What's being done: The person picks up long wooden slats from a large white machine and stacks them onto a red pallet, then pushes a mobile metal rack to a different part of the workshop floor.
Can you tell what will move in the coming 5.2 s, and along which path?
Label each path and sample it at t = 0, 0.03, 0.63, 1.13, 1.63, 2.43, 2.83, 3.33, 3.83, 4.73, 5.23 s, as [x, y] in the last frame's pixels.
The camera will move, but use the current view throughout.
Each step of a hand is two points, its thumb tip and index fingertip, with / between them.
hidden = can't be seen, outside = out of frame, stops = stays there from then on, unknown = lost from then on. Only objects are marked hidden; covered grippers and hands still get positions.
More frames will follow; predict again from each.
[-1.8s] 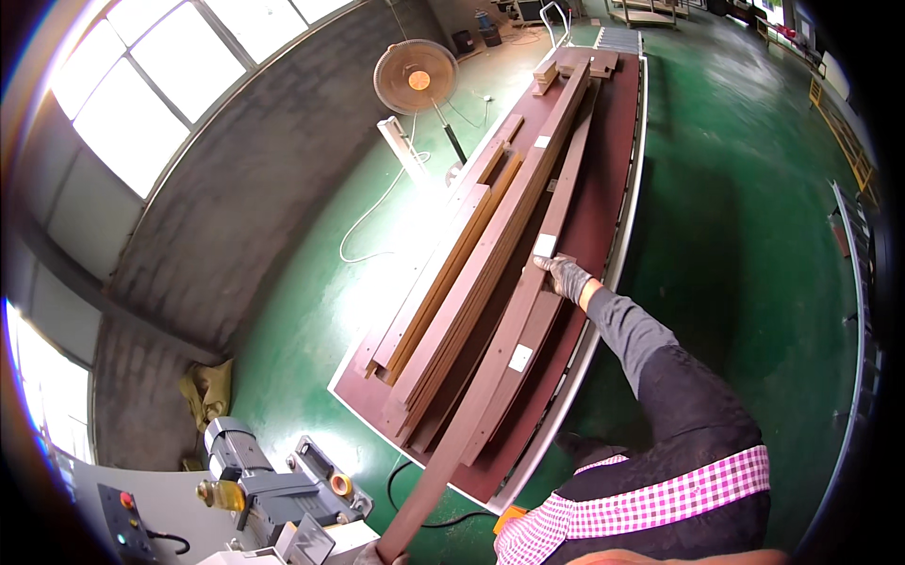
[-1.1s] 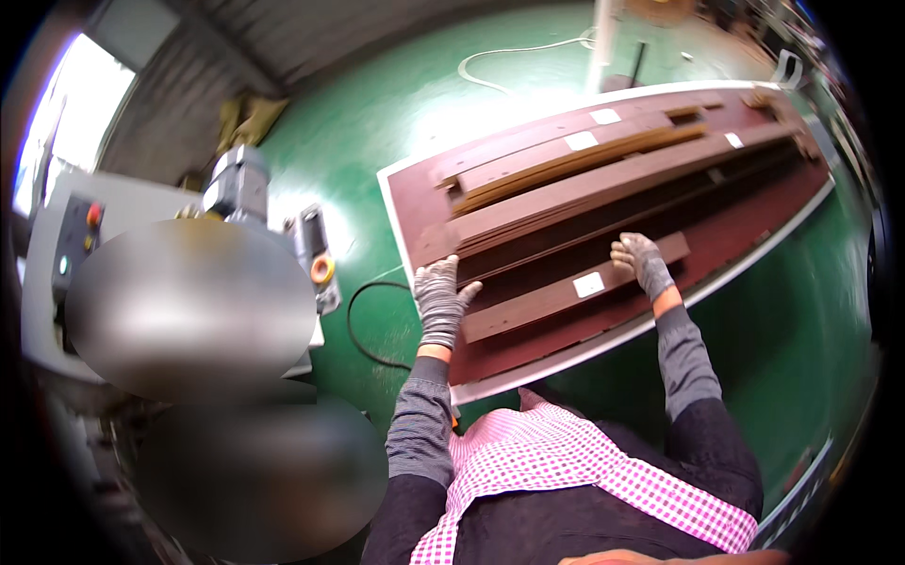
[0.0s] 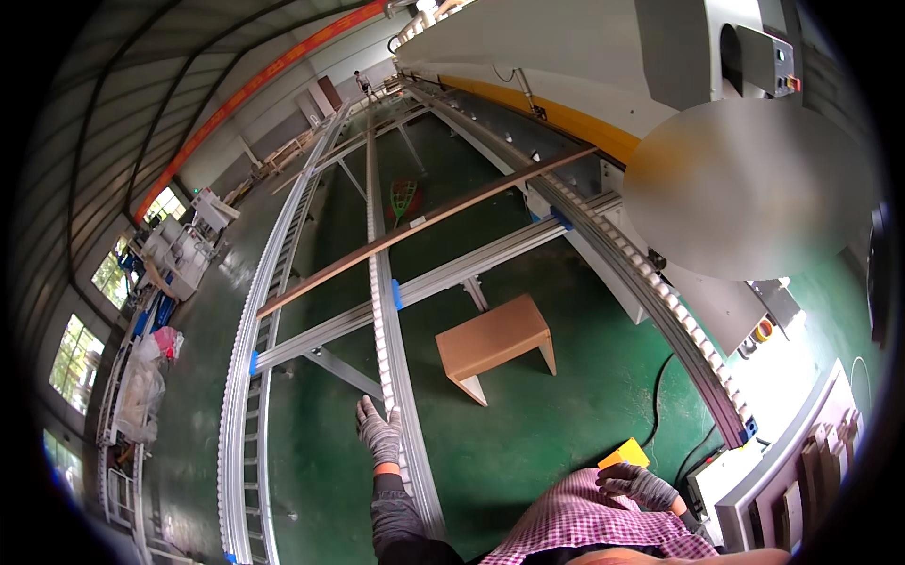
long brown wooden slat: [421, 222] [421, 222] [421, 222] [441, 304] [478, 416] [702, 459] hidden hidden hidden [799, 515] [799, 515]
left hand: [399, 410]/[365, 394] [396, 410]/[362, 394] [383, 329]/[361, 310] [373, 349]/[364, 322] [344, 483]/[331, 460] [525, 346]/[542, 317] [728, 354]/[743, 325] [793, 442]/[814, 419] [776, 493]/[795, 470] [671, 400]/[673, 377] [413, 412]/[390, 397]
right hand: [610, 486]/[602, 477] [604, 486]/[595, 478] [616, 486]/[615, 483] [625, 493]/[625, 492] [558, 398]/[539, 397] [733, 485]/[740, 440] unknown

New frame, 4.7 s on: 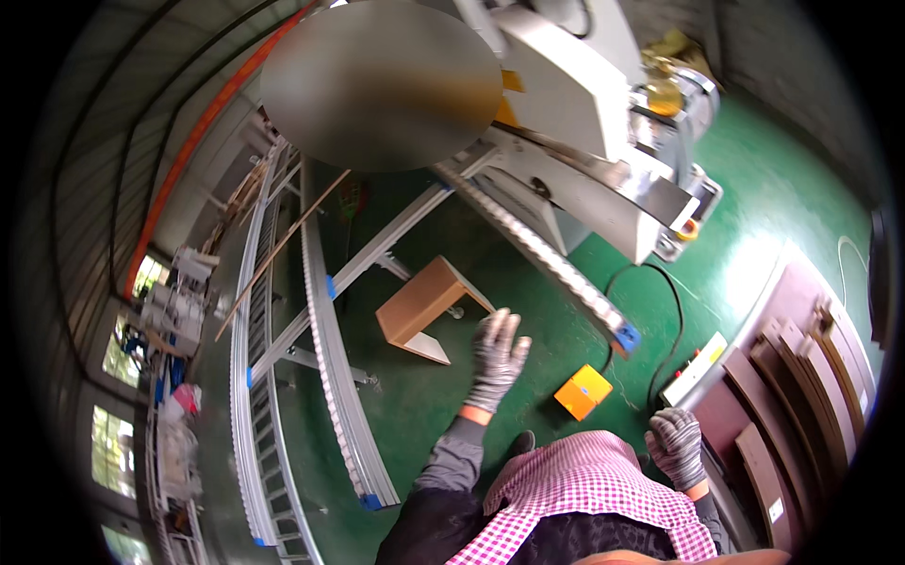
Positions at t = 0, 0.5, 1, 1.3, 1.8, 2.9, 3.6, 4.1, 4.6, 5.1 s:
long brown wooden slat: [279, 246] [279, 246] [279, 246] [279, 246] [279, 246] [349, 397] [407, 416] [753, 485] [792, 500] [794, 498]
left hand: [527, 339]/[517, 316] [336, 391]/[317, 382] [327, 369]/[308, 359] [317, 346]/[297, 332] [316, 330]/[299, 312] [300, 449]/[287, 443] [329, 391]/[311, 357] [534, 347]/[557, 296] [657, 315]/[664, 296] [694, 349]/[718, 327]
right hand: [651, 435]/[656, 420] [455, 423]/[455, 415] [444, 421]/[445, 409] [442, 422]/[445, 411] [455, 420]/[458, 414] [431, 348]/[425, 353] [465, 431]/[489, 365] [779, 517]/[783, 491] unknown

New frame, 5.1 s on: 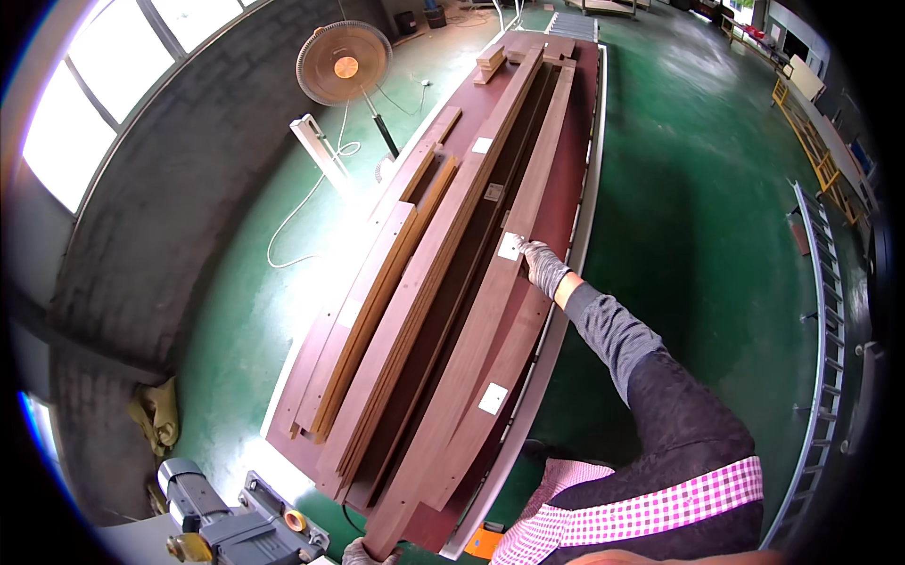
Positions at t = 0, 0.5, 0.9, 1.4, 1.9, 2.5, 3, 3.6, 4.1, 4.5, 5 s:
long brown wooden slat: [491, 299] [476, 371] [451, 410] [476, 403] [490, 384] stops
short brown wooden board: [491, 403] [491, 403] [495, 399] [582, 404] [441, 384] [407, 390] stops
long brown wooden slat: hidden hidden hidden hidden hidden hidden outside outside outside [496, 446] [602, 305]
left hand: [394, 553]/[364, 539] [437, 508]/[402, 495] [459, 459]/[424, 453] [505, 397]/[473, 391] outside outside unknown
right hand: [513, 234]/[515, 245] [538, 239]/[534, 255] [526, 376]/[497, 358] [629, 342]/[593, 340] [482, 347]/[450, 336] [439, 344]/[421, 334] outside outside unknown

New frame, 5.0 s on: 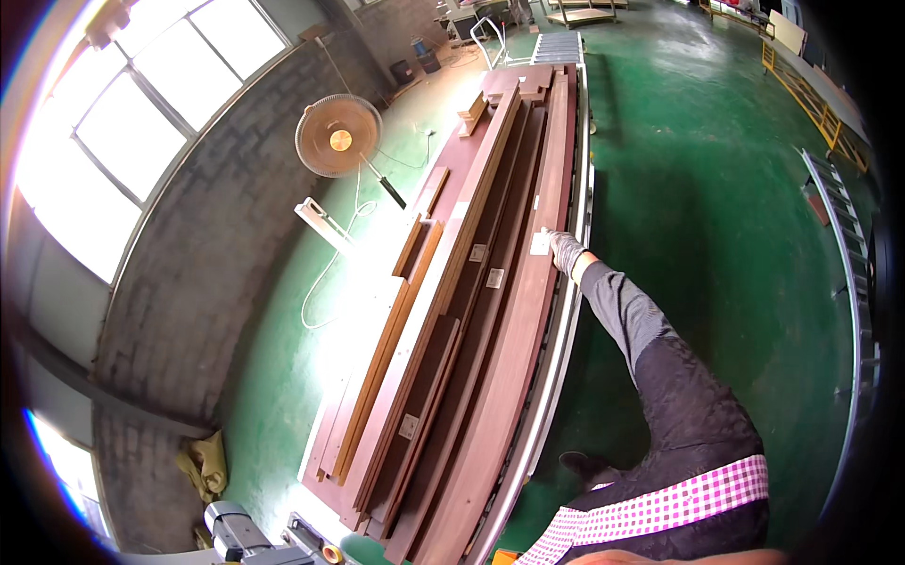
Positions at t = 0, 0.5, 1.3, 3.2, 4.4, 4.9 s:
long brown wooden slat: [526, 314] [501, 337] [474, 425] hidden [507, 537] hidden
long brown wooden slat: hidden hidden hidden hidden [497, 518] [518, 334]
left hand: outside/[418, 558] [478, 488]/[442, 478] [472, 495]/[433, 495] unknown
right hand: [530, 234]/[529, 244] [525, 272]/[531, 263] [511, 363]/[477, 354] outside [522, 547]/[480, 539] [525, 259]/[521, 271]

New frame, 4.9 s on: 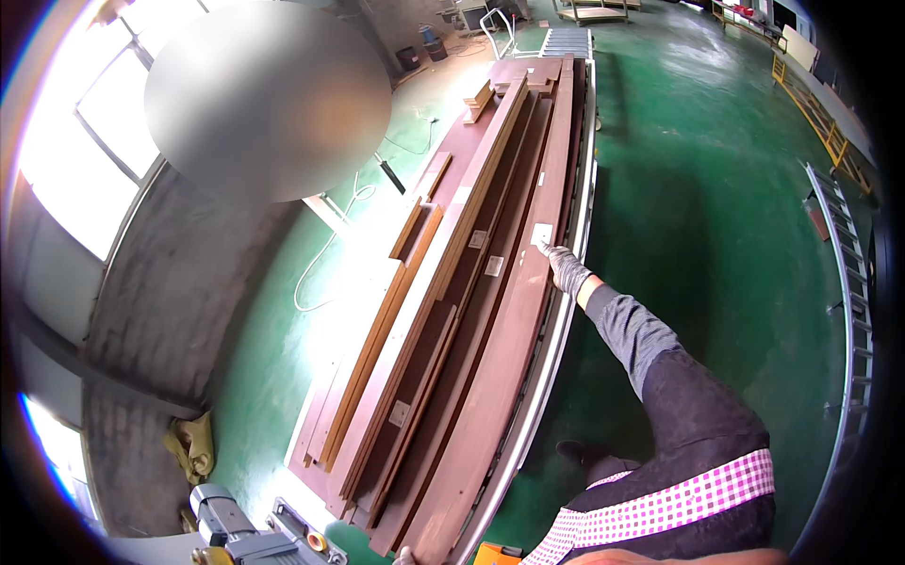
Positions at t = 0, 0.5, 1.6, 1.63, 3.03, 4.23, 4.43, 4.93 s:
long brown wooden slat: [522, 318] [454, 367] hidden hidden hidden hidden hidden hidden
left hand: outside/[410, 554] [482, 433]/[441, 417] unknown
right hand: [531, 242]/[524, 253] [516, 288]/[518, 262] [537, 534]/[526, 526] [540, 552]/[529, 545] [578, 564]/[569, 558] unknown

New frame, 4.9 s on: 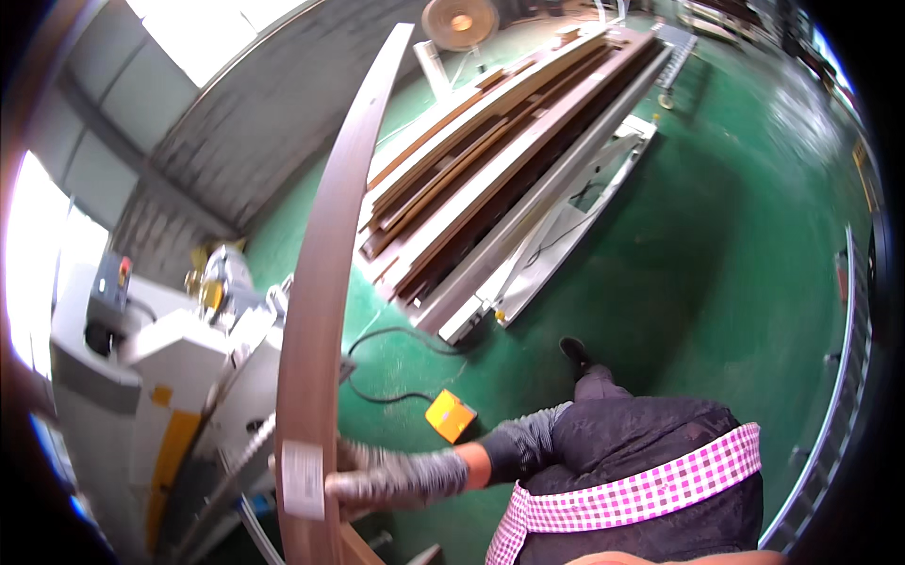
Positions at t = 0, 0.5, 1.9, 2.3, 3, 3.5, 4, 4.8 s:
long brown wooden slat: [307, 501] [527, 96] [506, 182] [512, 158] [522, 161] stops
left hand: outside [375, 392]/[334, 357] [502, 188]/[477, 185] [485, 208]/[462, 183] [453, 245]/[439, 217] [455, 247]/[440, 219] [457, 249]/[441, 223] [456, 254]/[443, 227]
right hand: [332, 482]/[287, 441] [539, 103]/[528, 111] [561, 130]/[562, 116] [509, 164]/[523, 147] unknown

